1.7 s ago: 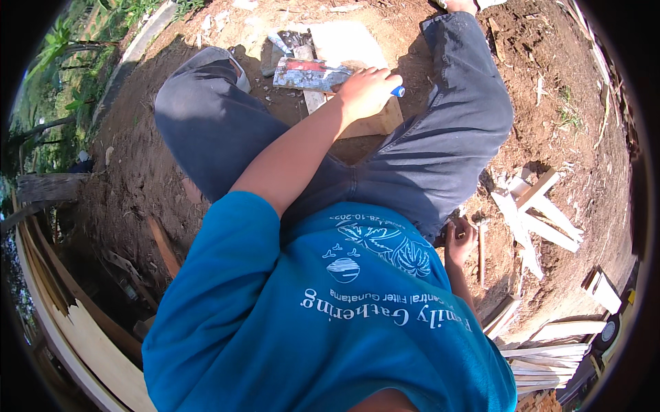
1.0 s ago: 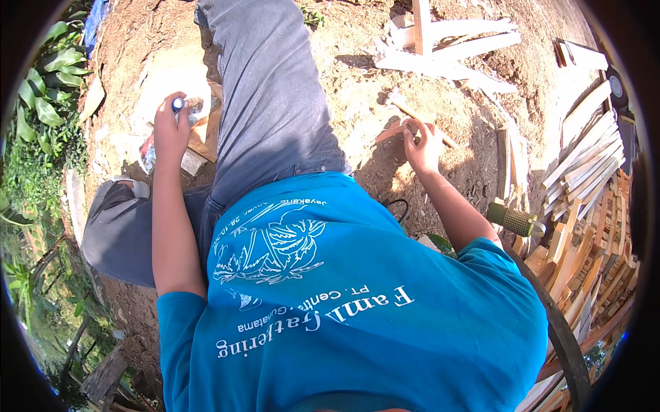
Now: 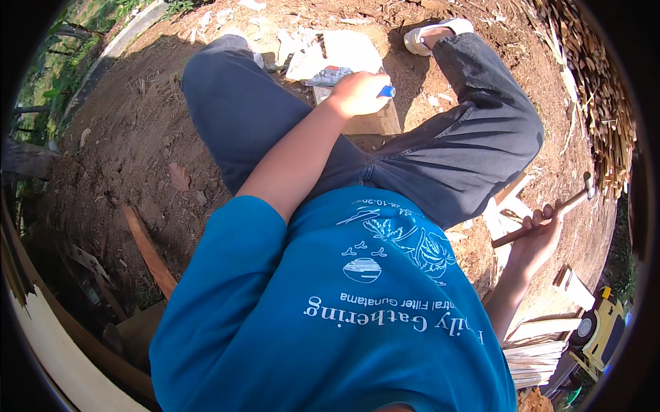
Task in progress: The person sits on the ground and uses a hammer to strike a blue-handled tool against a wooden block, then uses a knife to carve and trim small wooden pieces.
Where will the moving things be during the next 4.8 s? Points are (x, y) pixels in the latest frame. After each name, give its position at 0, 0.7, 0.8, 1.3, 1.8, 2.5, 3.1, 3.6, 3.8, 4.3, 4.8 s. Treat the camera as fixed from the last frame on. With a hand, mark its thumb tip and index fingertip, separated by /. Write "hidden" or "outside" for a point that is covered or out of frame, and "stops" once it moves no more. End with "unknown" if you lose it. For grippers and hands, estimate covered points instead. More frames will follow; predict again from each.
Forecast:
wooden-handled hammer: (547, 214) (458, 45) (453, 47) (449, 65) (497, 122) (452, 92) (454, 107) (436, 112) (428, 110) (445, 107) (427, 113)
blue-handled chisel: (351, 88) (318, 84) (316, 83) (334, 80) (339, 72) (379, 86) (384, 78) (383, 79) (381, 77) (378, 70) (377, 73)
left hand: (385, 97)/(383, 89) (346, 94)/(359, 76) (346, 93)/(358, 75) (362, 86)/(369, 74) (375, 79)/(384, 64) (401, 93)/(403, 84) (405, 87)/(410, 81) (403, 91)/(407, 87) (399, 86)/(403, 80) (400, 80)/(406, 71) (398, 82)/(406, 73)
right hand: (556, 210)/(552, 201) (464, 43)/(442, 40) (457, 45)/(436, 44) (453, 54)/(436, 52) (499, 108)/(478, 99) (451, 84)/(435, 84) (451, 102)/(444, 96) (432, 109)/(429, 104) (428, 107)/(426, 102) (442, 108)/(449, 99) (431, 111)/(427, 106)

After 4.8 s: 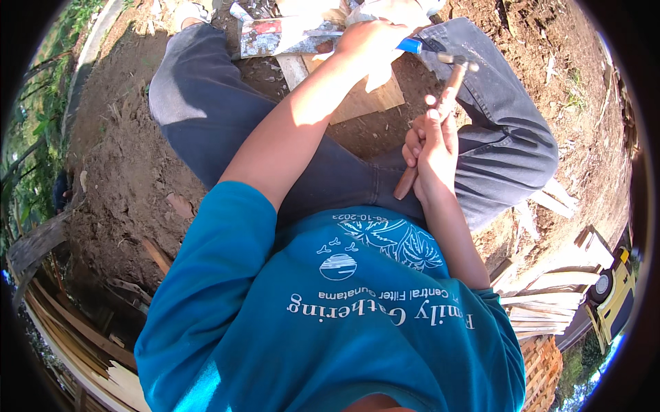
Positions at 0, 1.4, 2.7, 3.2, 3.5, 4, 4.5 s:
wooden-handled hammer: (435, 122) (440, 116) (436, 117) (416, 116) (426, 118) (432, 115) (418, 117)
blue-handled chisel: (365, 38) (362, 40) (356, 41) stops
left hand: (396, 48)/(406, 34) (401, 46)/(404, 36) (397, 38)/(389, 42) (389, 52)/(389, 45) stops
right hand: (442, 111)/(437, 99) (430, 105)/(425, 95) (430, 106)/(424, 95) (417, 103)/(409, 94) stops

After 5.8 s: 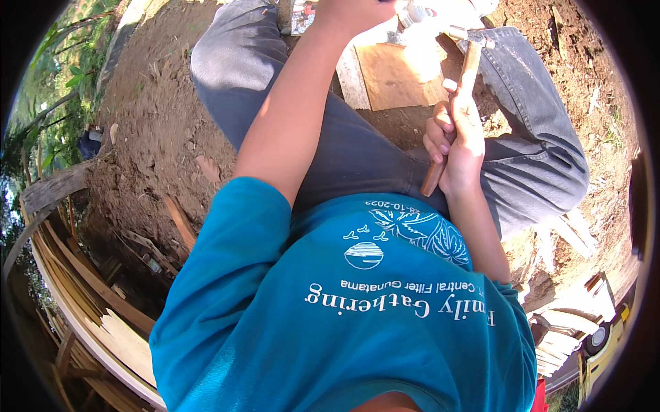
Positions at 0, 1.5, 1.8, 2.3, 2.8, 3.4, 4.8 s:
blue-handled chisel: (379, 3) (391, 36) (391, 37) (392, 40) (392, 40) (387, 38) (385, 40)
left hand: outside (423, 40)/(422, 36) (421, 42)/(420, 38) (419, 44)/(415, 41) (418, 46)/(414, 44) (410, 42)/(413, 36) (410, 42)/(409, 38)
right hand: (459, 100)/(446, 88) (458, 101)/(448, 90) (454, 103)/(441, 95) (467, 104)/(454, 100) (462, 100)/(452, 100) (453, 96)/(441, 96) (443, 93)/(432, 93)

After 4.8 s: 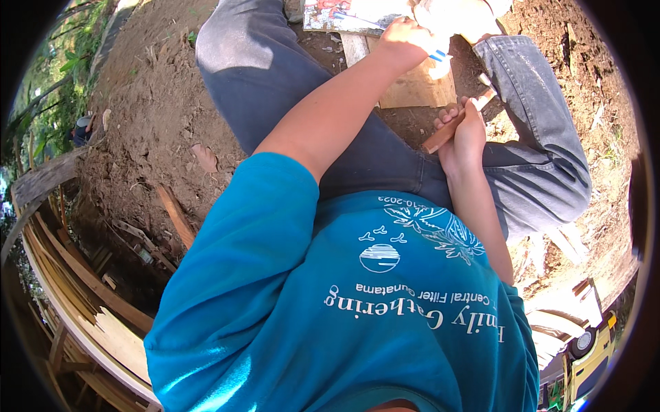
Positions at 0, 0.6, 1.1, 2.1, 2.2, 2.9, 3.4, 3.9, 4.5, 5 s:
wooden-handled hammer: (461, 117) (449, 113) (441, 116) (594, 208) (617, 234) hidden hidden (623, 158) (624, 165) (622, 168)
blue-handled chisel: (400, 38) (399, 38) (431, 50) (585, 171) (610, 191) hidden hidden (603, 117) (607, 123) (607, 129)
paint-stained wooden block: (356, 14) (356, 14) (356, 14) (360, 9) (348, 1) outside (438, 59) (440, 69) (445, 70) (448, 74)
left hand: (425, 43)/(424, 38) (426, 47)/(423, 41) outside outside outside outside (437, 82)/(458, 55) (443, 90)/(465, 60) stops
right hand: (457, 98)/(445, 96) (454, 95)/(441, 95) (446, 95)/(429, 95) (590, 184)/(598, 159) (616, 213)/(626, 190) unknown

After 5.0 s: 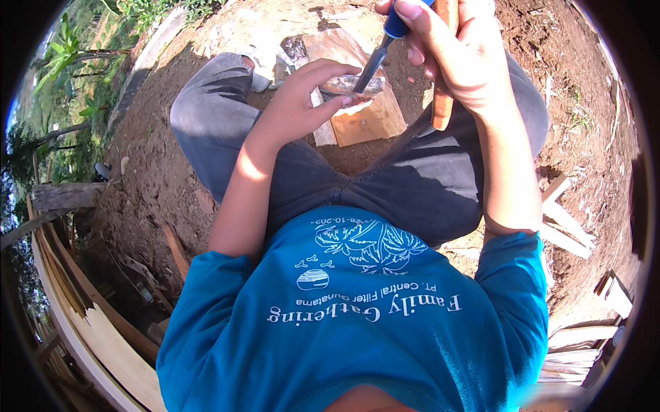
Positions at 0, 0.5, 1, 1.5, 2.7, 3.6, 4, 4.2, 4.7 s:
wooden-handled hammer: (445, 39) (443, 33) (449, 37) (434, 43) (449, 29) (455, 58) (452, 58) (449, 56) (446, 58)
blue-handled chisel: (394, 28) (392, 20) (400, 23) (390, 28) (410, 11) (406, 46) (398, 46) stops
paint-stained wooden block: (352, 90) (352, 88) (353, 87) (362, 94) (363, 101) (349, 101) stops
left hand: (346, 98)/(352, 71) (344, 99)/(353, 73) (344, 99)/(355, 73) (349, 96)/(356, 64) (408, 6)/outside (339, 86)/(331, 75) (341, 87)/(331, 74) (342, 86)/(330, 72) (343, 89)/(338, 69)
right hand: outside outside outside (381, 40)/(380, 17) (402, 1)/outside (411, 34)/(418, 15) (402, 25)/(413, 13) (401, 20)/(411, 10) (399, 24)/(408, 13)

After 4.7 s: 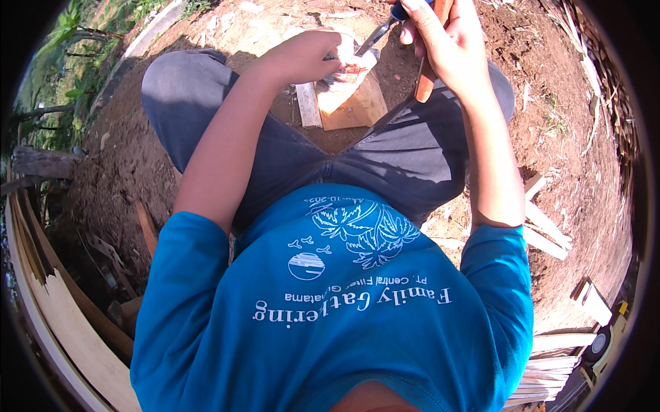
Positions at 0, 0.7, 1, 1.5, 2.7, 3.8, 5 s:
wooden-handled hammer: (437, 27) (434, 31) (443, 31) (469, 70) (397, 56) (538, 92) hidden
blue-handled chisel: (398, 12) (383, 30) (377, 38) (374, 31) (371, 41) outside outside
left hand: (341, 65)/(337, 48) outside outside outside outside outside outside
right hand: outside (398, 7)/outside (405, 9)/outside (459, 27)/(445, 20) (374, 47)/(381, 50) (544, 53)/(530, 38) (552, 34)/(535, 20)

